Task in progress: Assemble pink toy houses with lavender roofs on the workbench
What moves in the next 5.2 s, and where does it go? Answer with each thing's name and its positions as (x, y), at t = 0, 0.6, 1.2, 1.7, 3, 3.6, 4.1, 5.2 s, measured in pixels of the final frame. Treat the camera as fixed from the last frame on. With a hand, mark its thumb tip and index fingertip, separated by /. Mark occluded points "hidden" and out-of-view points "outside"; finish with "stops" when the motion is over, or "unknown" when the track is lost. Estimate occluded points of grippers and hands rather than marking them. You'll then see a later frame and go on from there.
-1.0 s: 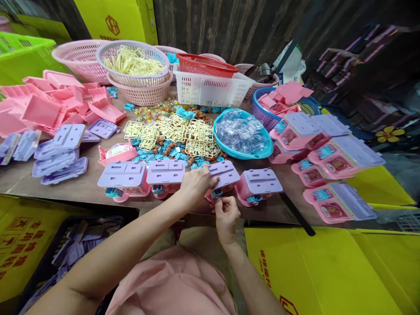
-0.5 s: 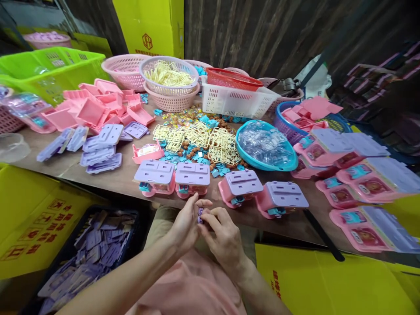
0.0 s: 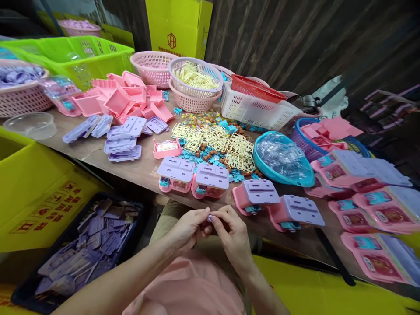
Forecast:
pink toy house with lavender roof: (211, 180) (211, 180) (216, 177) (216, 177) (216, 177) (218, 175) (213, 176) (213, 176)
small purple plastic pieces: (209, 218) (218, 199) (224, 186) hidden hidden hidden (190, 199) (179, 199)
left hand: (215, 207)/(214, 220) (203, 196)/(200, 212) (209, 184)/(205, 175) (213, 185)/(207, 173) (213, 168)/(208, 158) (218, 179)/(207, 170) (184, 175)/(206, 188) (168, 166)/(171, 150)
right hand: (213, 216)/(207, 219) (203, 209)/(198, 215) (225, 189)/(223, 191) (211, 197)/(208, 205) (211, 194)/(212, 199) (206, 188)/(205, 199) (190, 203)/(190, 196) (182, 200)/(180, 207)

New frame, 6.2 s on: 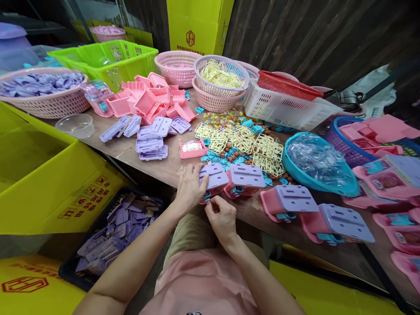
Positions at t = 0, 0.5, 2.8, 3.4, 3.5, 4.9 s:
pink toy house with lavender roof: (245, 180) (245, 180) hidden (401, 204) (400, 206) outside
pink toy house with lavender roof: (289, 203) (289, 203) outside (389, 228) (390, 231) (375, 225)
right hand: (211, 202)/(209, 211) (211, 201)/(207, 209) outside (386, 223)/outside (396, 227)/outside (370, 229)/(388, 199)

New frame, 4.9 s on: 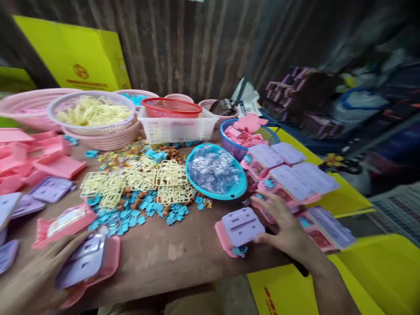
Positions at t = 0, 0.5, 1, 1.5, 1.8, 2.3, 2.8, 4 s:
pink toy house with lavender roof: hidden hidden (293, 268) (318, 256) (314, 254) (320, 259) hidden hidden
pink toy house with lavender roof: (240, 232) (354, 238) (362, 224) (362, 224) (362, 224) (362, 224) (362, 224) hidden
right hand: (253, 230)/(252, 195) (343, 248)/(360, 213) (380, 241)/(401, 233) (265, 255)/(262, 240) (260, 263)/(265, 245) unknown

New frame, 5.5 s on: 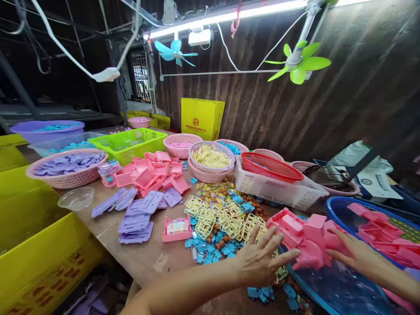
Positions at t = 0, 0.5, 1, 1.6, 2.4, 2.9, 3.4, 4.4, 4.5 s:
pink plastic wall panel: hidden hidden hidden (182, 187) (190, 184) (224, 225) (223, 225) (189, 288) (188, 284)
pink plastic wall panel: hidden hidden hidden (258, 203) (258, 203) (258, 203) (254, 204) outside outside
small bunch of pink wall panels: hidden hidden (154, 176) (152, 176) (161, 169) (192, 206) stops
left hand: (279, 269)/(297, 251) (179, 193)/(178, 181) (147, 171)/(148, 167) (150, 168)/(150, 171) (157, 162)/(160, 160) (181, 205)/(186, 200) (221, 223)/(213, 208) (174, 291)/(173, 286) (177, 295)/(174, 281)

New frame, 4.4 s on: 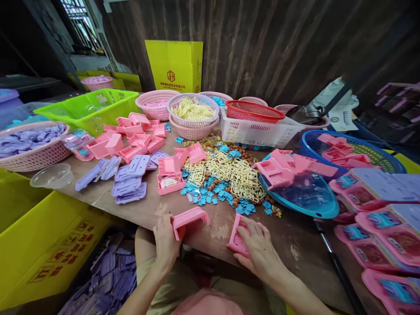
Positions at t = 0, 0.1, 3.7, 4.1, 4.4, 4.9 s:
pink plastic wall panel: (190, 220) (189, 217) (209, 224) (211, 224) (214, 221) (213, 219)
pink plastic wall panel: (239, 236) (240, 234) (228, 223) (229, 221) stops
left hand: (178, 225)/(176, 222) (181, 226)/(176, 218) (217, 226)/(207, 194) (223, 223)/(212, 195) unknown
right hand: (241, 253)/(235, 232) (240, 253)/(238, 227) (231, 234)/(228, 192) (230, 230)/(227, 191) (226, 225)/(226, 194) (224, 224)/(229, 190)

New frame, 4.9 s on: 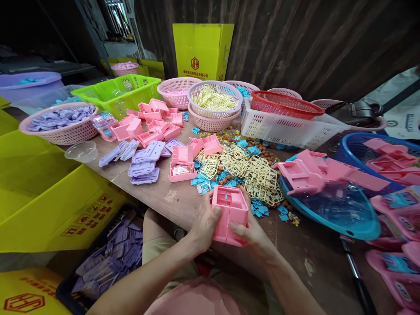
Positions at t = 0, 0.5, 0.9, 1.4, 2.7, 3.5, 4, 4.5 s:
small black-handled hammer: (357, 278) (357, 278) (357, 278) (357, 278) (248, 230) (249, 236) (247, 229) (239, 223)
pink plastic wall panel: (220, 214) (225, 205) (215, 222) (211, 230) hidden (205, 217) (202, 210) (198, 211)
pink plastic wall panel: (239, 217) (245, 210) (248, 221) (243, 235) hidden (212, 223) (209, 211) (204, 214)
left hand: (219, 206)/(223, 194) (241, 230)/(226, 202) (227, 248)/(218, 204) (212, 256)/(217, 207) unknown
right hand: (231, 221)/(242, 188) (215, 224)/(260, 199) (248, 240)/(249, 191) (234, 249)/(244, 204) (250, 240)/(239, 228) (250, 247)/(238, 232) (247, 236)/(237, 226) (236, 234)/(224, 221)

